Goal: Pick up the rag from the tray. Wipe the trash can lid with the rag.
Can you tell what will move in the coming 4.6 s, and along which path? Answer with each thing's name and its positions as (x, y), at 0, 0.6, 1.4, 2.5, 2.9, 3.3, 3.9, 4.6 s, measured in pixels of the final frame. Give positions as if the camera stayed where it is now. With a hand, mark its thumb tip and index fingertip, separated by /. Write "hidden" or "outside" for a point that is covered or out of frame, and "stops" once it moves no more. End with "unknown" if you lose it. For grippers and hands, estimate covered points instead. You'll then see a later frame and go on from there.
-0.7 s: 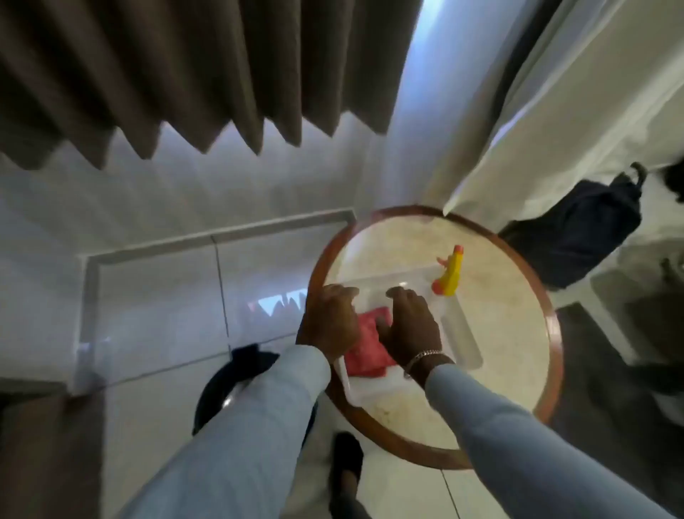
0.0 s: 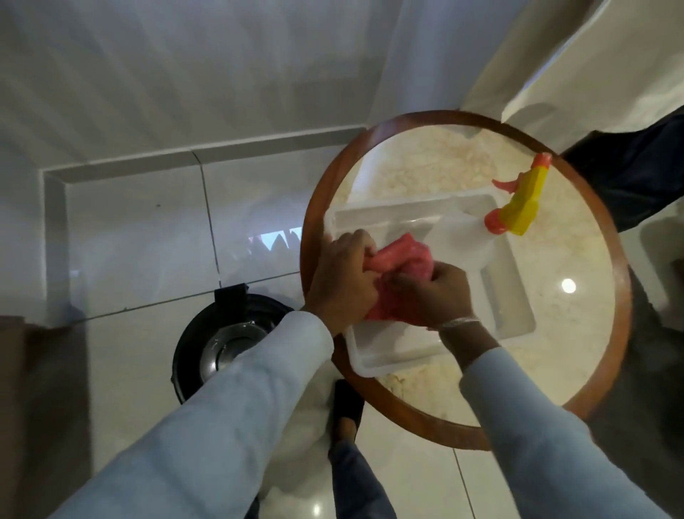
red rag: (398, 274) (212, 353) (234, 347) (247, 361) (236, 366) (226, 376) (240, 354) (254, 370)
left hand: (376, 271)/(376, 259) (202, 333)/(197, 298) (214, 405)/(208, 325) (215, 402)/(209, 327) (216, 395)/(208, 328) stops
right hand: (387, 276)/(400, 276) (210, 361)/(224, 331) (212, 364)/(228, 321) (233, 369)/(238, 337) (223, 374)/(226, 346) (209, 398)/(209, 370) (231, 365)/(230, 337) (240, 400)/(232, 370)

